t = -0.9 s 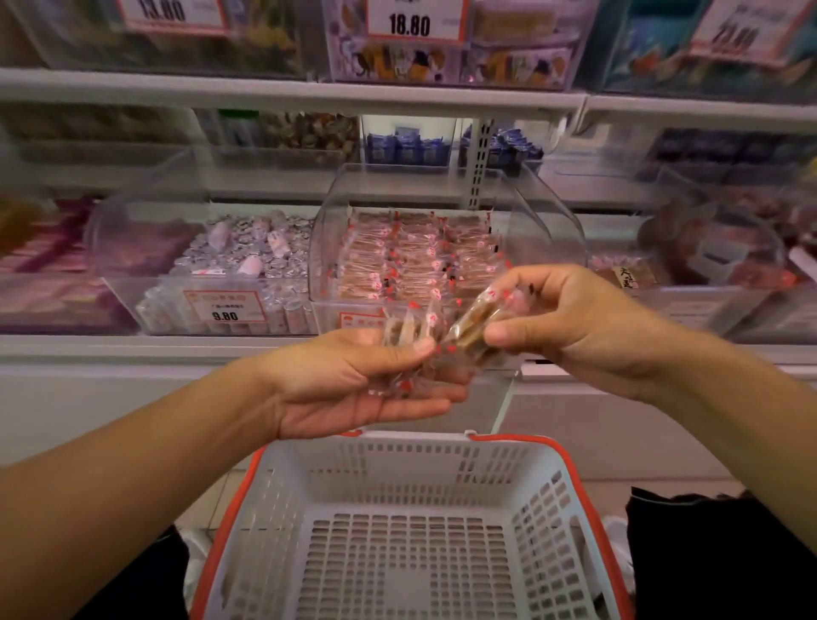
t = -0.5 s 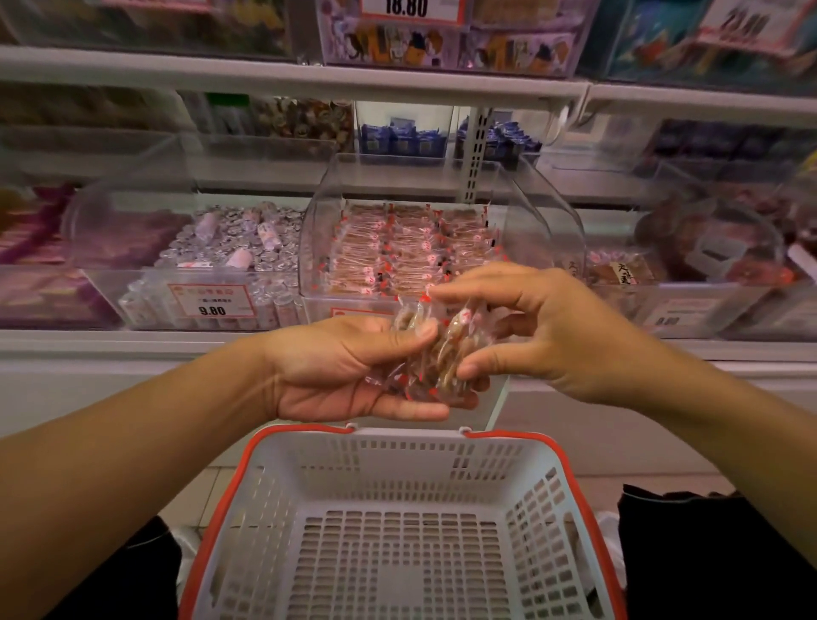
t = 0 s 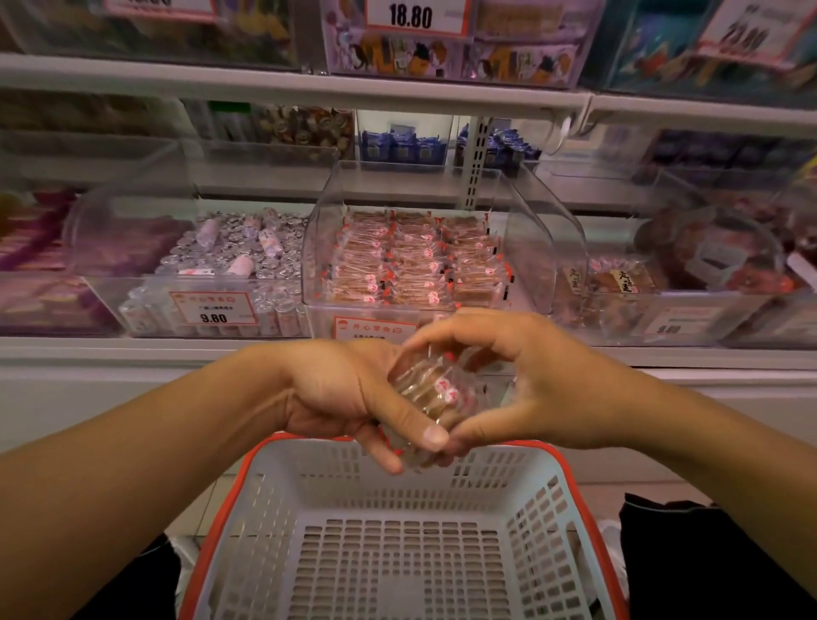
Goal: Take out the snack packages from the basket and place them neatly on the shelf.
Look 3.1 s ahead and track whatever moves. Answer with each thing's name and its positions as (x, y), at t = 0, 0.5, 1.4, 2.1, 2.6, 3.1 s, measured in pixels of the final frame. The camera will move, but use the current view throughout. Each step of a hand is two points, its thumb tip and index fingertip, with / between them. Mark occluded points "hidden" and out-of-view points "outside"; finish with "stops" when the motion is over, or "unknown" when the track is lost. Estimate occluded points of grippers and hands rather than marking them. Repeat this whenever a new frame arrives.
bunch of clear-wrapped brown snack packets: (431, 400) (484, 242) hidden hidden hidden hidden
clear plastic snack bin: (414, 271) (414, 271) (414, 271) (414, 271) (417, 269) (412, 246)
left hand: (442, 466)/(466, 433) (409, 187)/(410, 206) (443, 274)/(442, 268) (398, 286)/(403, 267) (362, 328)/(360, 308) (370, 298)/(375, 282)
right hand: (439, 448)/(405, 344) (493, 263)/(478, 238) (452, 230)/(448, 217) (435, 295)/(433, 257) (481, 326)/(468, 315) (470, 299)/(456, 289)

